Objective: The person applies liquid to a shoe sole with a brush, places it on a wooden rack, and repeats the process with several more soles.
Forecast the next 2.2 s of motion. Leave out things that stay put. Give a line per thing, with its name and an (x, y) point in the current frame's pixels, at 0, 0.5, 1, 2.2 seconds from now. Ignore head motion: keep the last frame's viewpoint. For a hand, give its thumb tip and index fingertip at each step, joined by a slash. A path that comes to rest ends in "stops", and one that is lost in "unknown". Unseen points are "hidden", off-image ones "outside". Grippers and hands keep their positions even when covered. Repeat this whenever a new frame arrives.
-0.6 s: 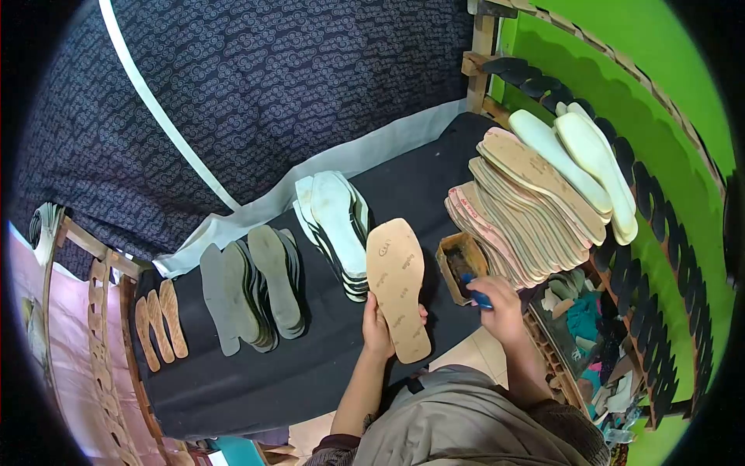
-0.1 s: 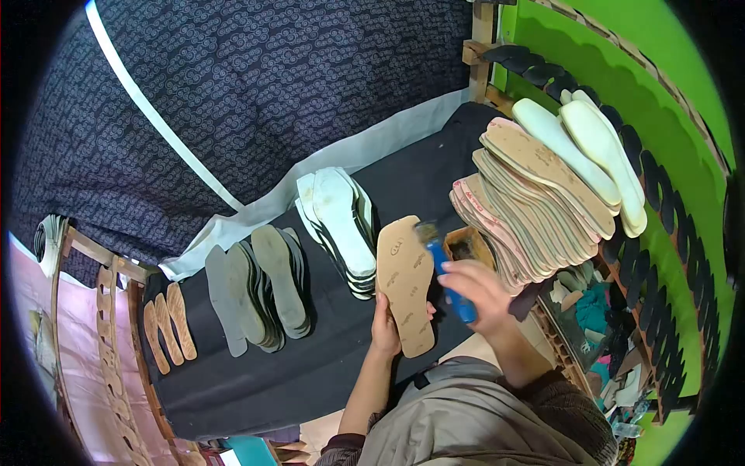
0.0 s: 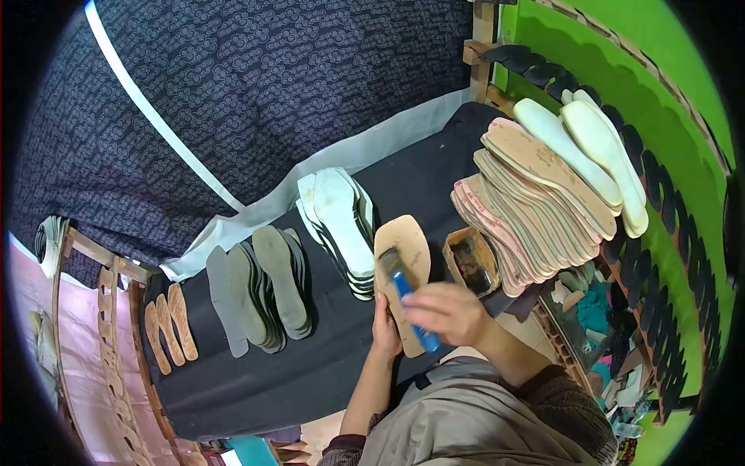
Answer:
tan shoe sole: (404, 283) (403, 284) (397, 283) (374, 275)
blue-handled brush: (409, 301) (420, 276) (434, 273) (405, 337)
left hand: (376, 292)/(390, 273) (377, 295)/(392, 270) (366, 292)/(389, 273) (348, 297)/(387, 277)
right hand: (424, 317)/(415, 303) (427, 298)/(418, 285) (429, 309)/(424, 295) (424, 342)/(408, 338)

